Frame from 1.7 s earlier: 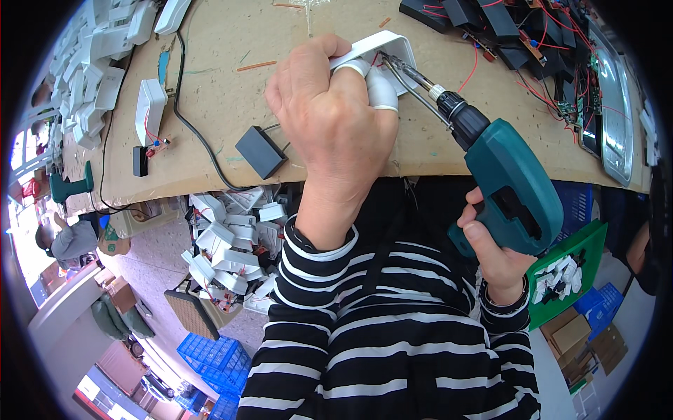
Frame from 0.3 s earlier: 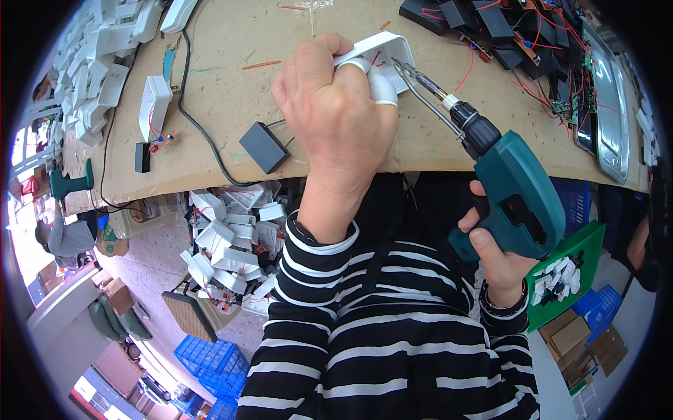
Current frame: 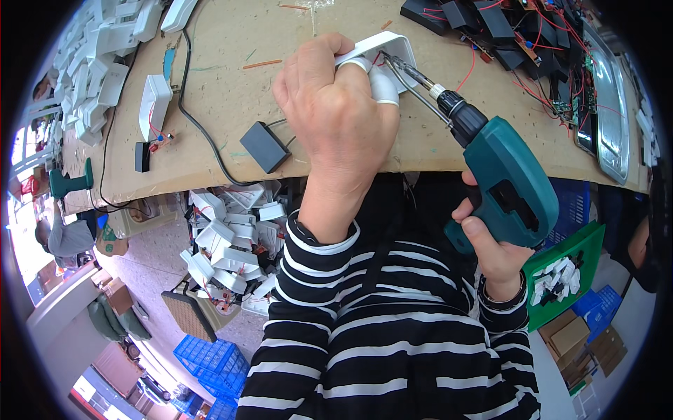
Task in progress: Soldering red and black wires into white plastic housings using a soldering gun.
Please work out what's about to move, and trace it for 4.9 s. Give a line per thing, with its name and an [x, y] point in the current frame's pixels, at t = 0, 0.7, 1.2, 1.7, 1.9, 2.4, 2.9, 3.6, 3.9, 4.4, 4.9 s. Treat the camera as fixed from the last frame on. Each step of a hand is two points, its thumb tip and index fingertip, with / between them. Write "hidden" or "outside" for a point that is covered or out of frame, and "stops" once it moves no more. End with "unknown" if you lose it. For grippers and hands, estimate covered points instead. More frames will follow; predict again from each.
teal soldering gun: [506, 175] [505, 172] [523, 195] [534, 204] [537, 203] [556, 203] [555, 196] [556, 180] [559, 180] [576, 195] [579, 206]
white housing with wired black box: [384, 59] [384, 58] [385, 59] [386, 60] [386, 59] [390, 70] [72, 116] [127, 104] stops
white plastic housing: [178, 14] [178, 14] [178, 14] [178, 14] [178, 14] [178, 14] [178, 14] [180, 5] outside [369, 80] [371, 77]
left hand: [370, 79]/[359, 80] [372, 78]/[359, 80] [369, 82]/[360, 81] [361, 81]/[358, 70] [364, 79]/[359, 67] [388, 109]/[371, 67] [75, 132]/[69, 106] [182, 13]/[160, 11] [167, 20]/[159, 12] [343, 96]/[343, 46] outside
right hand: [466, 221]/[491, 163] [467, 215]/[491, 160] [481, 237]/[509, 176] [488, 240]/[520, 183] [494, 238]/[524, 180] [512, 233]/[541, 181] [515, 228]/[545, 178] [517, 215]/[544, 165] [521, 215]/[548, 165] [541, 225]/[565, 177] [543, 236]/[565, 187]

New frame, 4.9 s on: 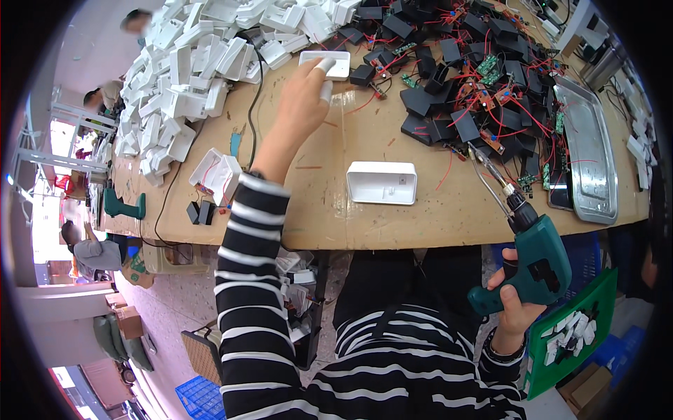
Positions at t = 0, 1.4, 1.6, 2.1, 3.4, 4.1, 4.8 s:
teal soldering gun: [540, 255] [581, 261] [580, 266] [570, 263] [555, 248] [551, 243] [476, 200]
white plastic housing: [325, 65] [240, 123] stops
black box with circuit board and red wires: hidden [357, 86] [303, 121] [247, 104] [230, 90] [236, 119] [303, 202]
tangle of black boxes and wired boards: hidden [407, 62] [344, 95] [310, 117] [305, 123] stops
left hand: [329, 86]/[330, 64] [364, 72]/[372, 58] [299, 114]/[302, 100] [241, 89]/[238, 76] [206, 60]/[209, 55] [192, 91]/[198, 79] [376, 221]/[382, 206]
right hand: [507, 285]/[530, 243] [550, 288]/[554, 255] [549, 297]/[561, 256] [535, 297]/[557, 249] [523, 285]/[543, 236] [520, 283]/[538, 232] [467, 239]/[463, 188]

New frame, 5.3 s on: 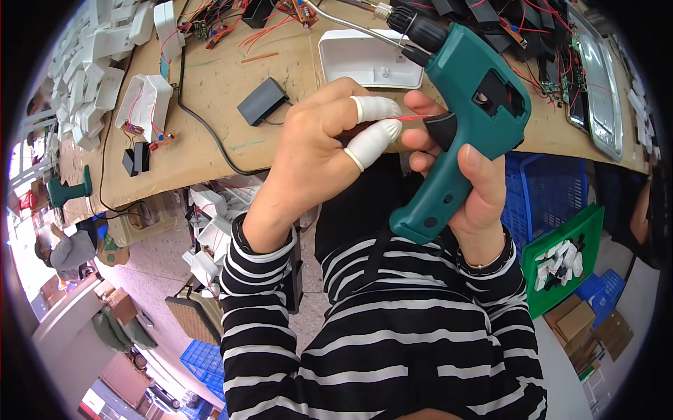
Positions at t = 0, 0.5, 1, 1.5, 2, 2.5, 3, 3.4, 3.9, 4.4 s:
teal soldering gun: [476, 89] [550, 116] [539, 106] [509, 86] [521, 101] [515, 90] [540, 105] [494, 83] [569, 196] [542, 205]
white plastic housing: [370, 59] [370, 59] [370, 59] [370, 59] [370, 59] [370, 59] [370, 59] [382, 59] [386, 58] [400, 57]
black box with circuit board and red wires: [264, 102] [263, 101] [264, 102] [264, 102] [267, 103] [271, 104] [260, 99] [263, 95] [278, 102] [279, 104]
left hand: [387, 126]/[392, 111] [379, 124]/[385, 105] [379, 118]/[378, 104] [382, 122]/[377, 108] [380, 130]/[377, 118] [382, 130]/[381, 115] [360, 116]/[363, 95] [373, 109]/[372, 95] [394, 109]/[391, 95] [383, 76]/[380, 62]
right hand: [472, 144]/[441, 82] [500, 173]/[518, 93] [443, 154]/[474, 72] [430, 136]/[454, 68] [442, 117]/[461, 90] [439, 127]/[468, 72] [474, 143]/[503, 74] [476, 120]/[470, 64] [521, 229]/[542, 169] [498, 251]/[513, 193]

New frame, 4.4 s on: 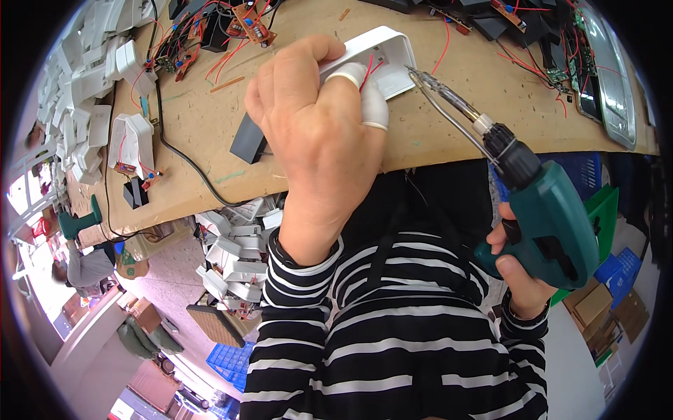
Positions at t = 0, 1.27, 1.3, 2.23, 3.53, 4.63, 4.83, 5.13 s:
teal soldering gun: [549, 218] [531, 182] [531, 182] [531, 178] [534, 183] [577, 211] stops
white plastic housing: [373, 63] [375, 61] [375, 61] [374, 61] [373, 61] [372, 65] [369, 65] [356, 67]
left hand: [359, 87]/[351, 73] [354, 86]/[346, 83] [354, 86]/[346, 84] [362, 87]/[353, 81] [362, 87]/[353, 77] [349, 97]/[343, 88] [352, 117]/[352, 99] [361, 114]/[364, 94]
right hand: [499, 269]/[517, 204] [489, 233]/[516, 164] [489, 232]/[516, 164] [490, 227]/[511, 173] [491, 230]/[520, 166] [530, 252]/[558, 184] stops

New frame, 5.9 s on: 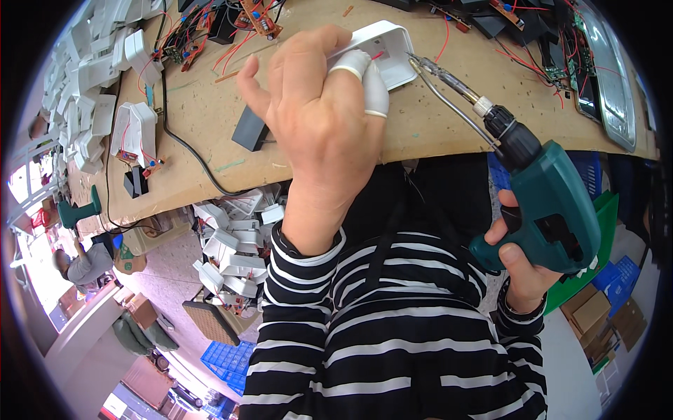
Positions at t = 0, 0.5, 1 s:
teal soldering gun: [550, 203] [538, 187] [532, 171]
right hand: [505, 245]/[531, 177] [491, 234]/[521, 163] [488, 219]/[518, 145]

